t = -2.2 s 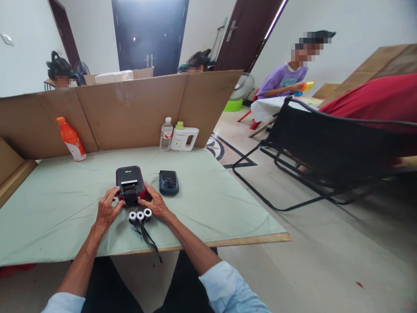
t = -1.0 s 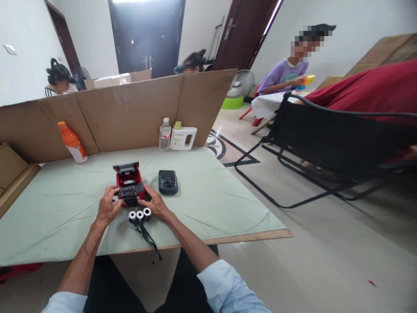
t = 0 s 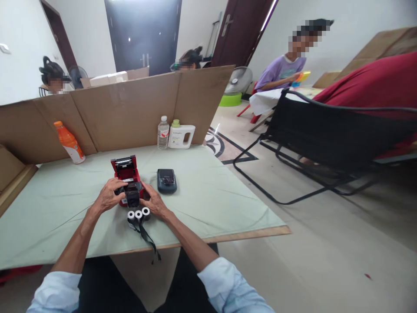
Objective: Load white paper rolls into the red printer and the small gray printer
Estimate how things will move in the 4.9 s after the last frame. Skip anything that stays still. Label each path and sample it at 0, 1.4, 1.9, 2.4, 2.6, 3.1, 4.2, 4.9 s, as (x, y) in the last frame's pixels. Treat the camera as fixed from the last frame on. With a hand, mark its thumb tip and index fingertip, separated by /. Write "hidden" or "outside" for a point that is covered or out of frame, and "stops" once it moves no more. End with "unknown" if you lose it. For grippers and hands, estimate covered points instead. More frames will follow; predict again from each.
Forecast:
paper roll with long wide black tail: (128, 185) (110, 179) (94, 203) (118, 206) (151, 203) (159, 202) (155, 210) (154, 214)
left hand: (123, 193)/(128, 185) (108, 180)/(110, 176) (91, 205)/(99, 202) (111, 207)/(123, 207) (142, 204)/(156, 205) (153, 213)/(160, 212) (129, 226)/(135, 221) (129, 218)/(136, 213)
right hand: (136, 199)/(138, 181) (122, 183)/(118, 185) (118, 228)/(112, 228) (145, 192)/(140, 193) (155, 187)/(151, 186) (161, 195)/(158, 196) (159, 219)/(158, 205) (152, 217)/(146, 210)

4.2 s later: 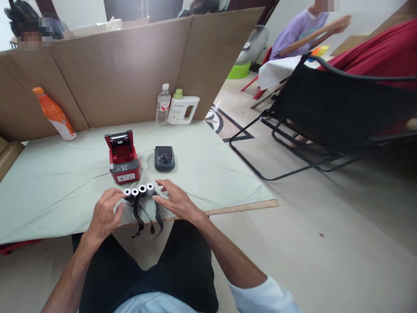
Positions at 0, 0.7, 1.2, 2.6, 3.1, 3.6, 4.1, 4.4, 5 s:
paper roll with black outer wrap: (135, 193) (135, 193) (135, 193) (127, 179) (126, 178) (130, 189) (134, 202) (135, 199) (136, 208)
left hand: (124, 204)/(131, 199) (124, 196)/(131, 191) (128, 198)/(134, 192) (121, 182)/(129, 174) (121, 182)/(129, 175) (123, 193)/(142, 183) (128, 209)/(153, 193) (133, 215)/(146, 175) (135, 224)/(142, 173)
right hand: (154, 196)/(153, 182) (148, 194)/(141, 188) (146, 192)/(140, 188) (131, 182)/(133, 171) (129, 174)/(127, 173) (130, 188)/(124, 188) (132, 202)/(126, 198) (139, 200)/(132, 196) (142, 210)/(137, 204)

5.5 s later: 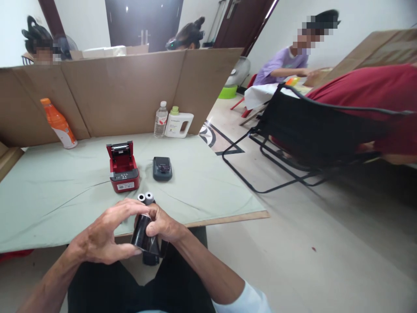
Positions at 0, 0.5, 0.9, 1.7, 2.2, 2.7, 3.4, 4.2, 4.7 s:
paper roll with black outer wrap: (141, 230) (128, 187) (122, 165) (124, 166) (123, 171) (123, 171) hidden hidden hidden
left hand: (138, 247)/(151, 213) (120, 192)/(130, 182) (113, 164)/(121, 159) (115, 165)/(121, 160) (113, 165)/(119, 163) (113, 163)/(110, 149) (117, 186)/(118, 169) (117, 186)/(113, 168) (121, 187)/(114, 167)
right hand: (144, 235)/(146, 230) (126, 182)/(126, 186) (124, 177)/(125, 165) (126, 182)/(123, 177) (126, 183)/(123, 179) (125, 189)/(122, 186) (127, 190)/(123, 187) (141, 178)/(138, 171) (135, 187)/(130, 173)

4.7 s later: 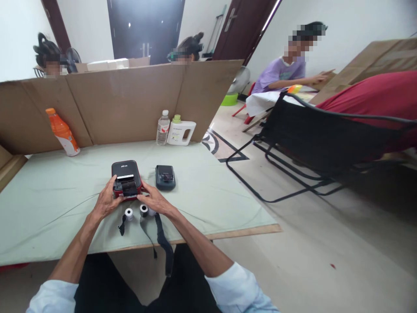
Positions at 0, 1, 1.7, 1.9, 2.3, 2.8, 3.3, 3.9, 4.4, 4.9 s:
red printer with black lid: (126, 179) (77, 187) stops
small gray printer: (166, 177) (166, 177) (165, 174) (163, 175) (129, 179) (125, 184) stops
left hand: (123, 195)/(116, 175) (73, 201)/(64, 183) (161, 186)/(162, 175) (160, 186)/(162, 176) (127, 191)/(125, 177) (124, 195)/(119, 180) (120, 192)/(119, 181) (118, 182)/(119, 173) (118, 185)/(122, 182) (121, 179)/(117, 182)
right hand: (138, 196)/(133, 181) (87, 205)/(86, 193) (170, 177)/(170, 178) (166, 177)/(166, 180) (136, 183)/(134, 184) (132, 193)/(130, 182) stops

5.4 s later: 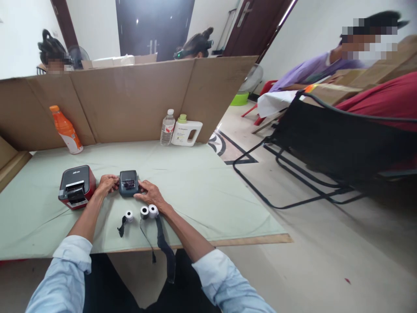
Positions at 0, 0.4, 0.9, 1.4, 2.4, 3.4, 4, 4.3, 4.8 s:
left hand: (121, 179)/(118, 180) (120, 180)/(119, 179) (120, 180)/(118, 180) (120, 180)/(118, 179) (122, 168)/(122, 167) (120, 186)/(125, 171) (127, 175)/(128, 178) (126, 180)/(128, 175) (124, 179)/(127, 175)
right hand: (134, 195)/(134, 184) (134, 195)/(134, 185) (134, 195)/(134, 186) (134, 195)/(134, 186) (133, 189)/(133, 176) (130, 188)/(127, 178) (131, 177)/(128, 174) (130, 168)/(131, 174) (133, 169)/(132, 172)

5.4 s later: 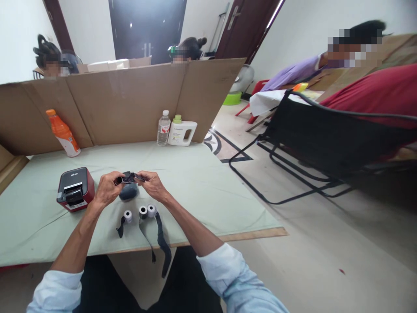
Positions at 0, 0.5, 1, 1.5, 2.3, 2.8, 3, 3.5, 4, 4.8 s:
white paper roll with short black tail: (128, 216) (128, 216) (128, 216) (128, 216) (127, 213) (134, 194) (139, 187) (136, 183) (135, 184) (131, 176)
thin black paper roll: (128, 179) (149, 186) (167, 199) stops
left hand: (123, 183)/(127, 179) (145, 189)/(149, 187) (160, 199)/(170, 201) (145, 187)/(156, 184) (128, 216)/(131, 213) (136, 200)/(134, 192) (130, 189)/(128, 181) (125, 185)/(123, 173) (120, 169)/(118, 172) (126, 181)/(131, 176)
right hand: (133, 179)/(133, 182) (154, 182)/(155, 186) (174, 215)/(168, 210) (171, 227)/(169, 213) (169, 211)/(163, 206) (137, 199)/(136, 195) (142, 188)/(143, 187) (138, 178)/(142, 184) (136, 179)/(141, 185) (133, 172)/(134, 178)

